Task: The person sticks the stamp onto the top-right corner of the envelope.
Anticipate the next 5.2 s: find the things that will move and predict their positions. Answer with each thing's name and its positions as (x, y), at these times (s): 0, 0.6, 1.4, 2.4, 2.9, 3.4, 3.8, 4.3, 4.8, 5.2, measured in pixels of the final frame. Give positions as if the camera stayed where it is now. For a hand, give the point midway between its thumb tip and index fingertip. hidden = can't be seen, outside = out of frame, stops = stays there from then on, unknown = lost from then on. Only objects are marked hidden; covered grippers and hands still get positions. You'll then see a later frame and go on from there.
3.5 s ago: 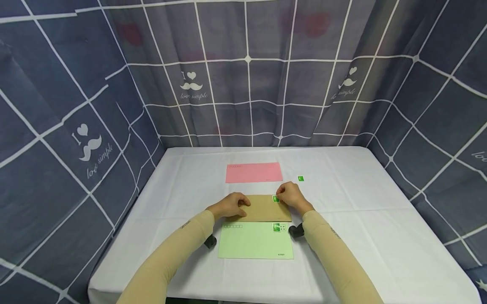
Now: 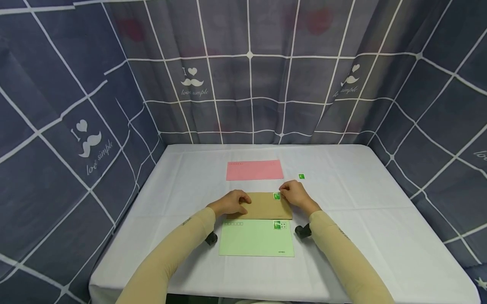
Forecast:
right hand: (280, 191) (277, 197) (273, 205) unknown

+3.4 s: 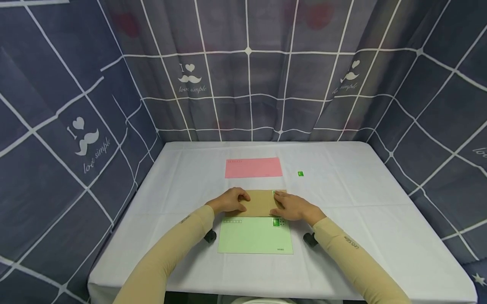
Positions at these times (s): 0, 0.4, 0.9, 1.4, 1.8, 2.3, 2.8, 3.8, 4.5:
left hand: (247, 207) (246, 207) (246, 208) (246, 208) (247, 208) (249, 204) (249, 188) (242, 168) (240, 171)
right hand: (271, 203) (270, 203) (270, 203) (270, 203) (274, 200) (286, 200) (298, 200) (315, 207) (315, 206)

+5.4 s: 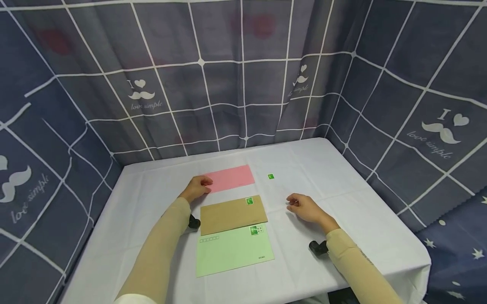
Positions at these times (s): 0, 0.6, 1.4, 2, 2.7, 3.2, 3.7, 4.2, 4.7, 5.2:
pink envelope: (226, 179) (227, 181) (229, 185) (230, 187) (230, 189) stops
left hand: (208, 187) (209, 190) (210, 194) (210, 197) (211, 200) stops
right hand: (286, 206) (286, 204) (285, 201) (284, 190) (277, 178) (274, 176) stops

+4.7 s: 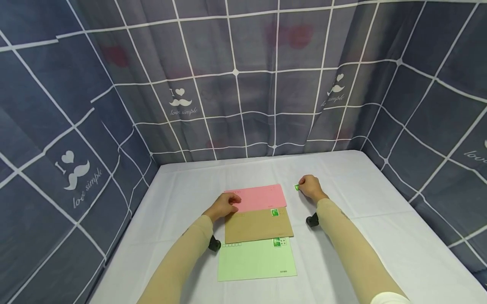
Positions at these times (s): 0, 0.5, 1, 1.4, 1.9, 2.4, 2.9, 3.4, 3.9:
green postage stamp: (298, 187) (297, 188) (297, 188) (298, 188) (297, 188) (296, 188) (296, 187) (294, 186) (288, 183)
right hand: (300, 187) (300, 187) (302, 186) (300, 187) (299, 187) (299, 186) (298, 186) (295, 183) (290, 181)

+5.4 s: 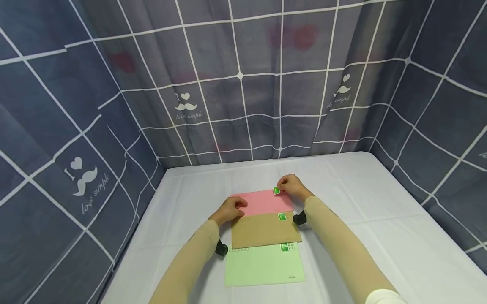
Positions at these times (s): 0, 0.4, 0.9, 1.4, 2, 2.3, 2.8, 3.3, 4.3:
right hand: (277, 188) (276, 190) (275, 191) (275, 191) (275, 191) (275, 191) (276, 189) (272, 187) (270, 201)

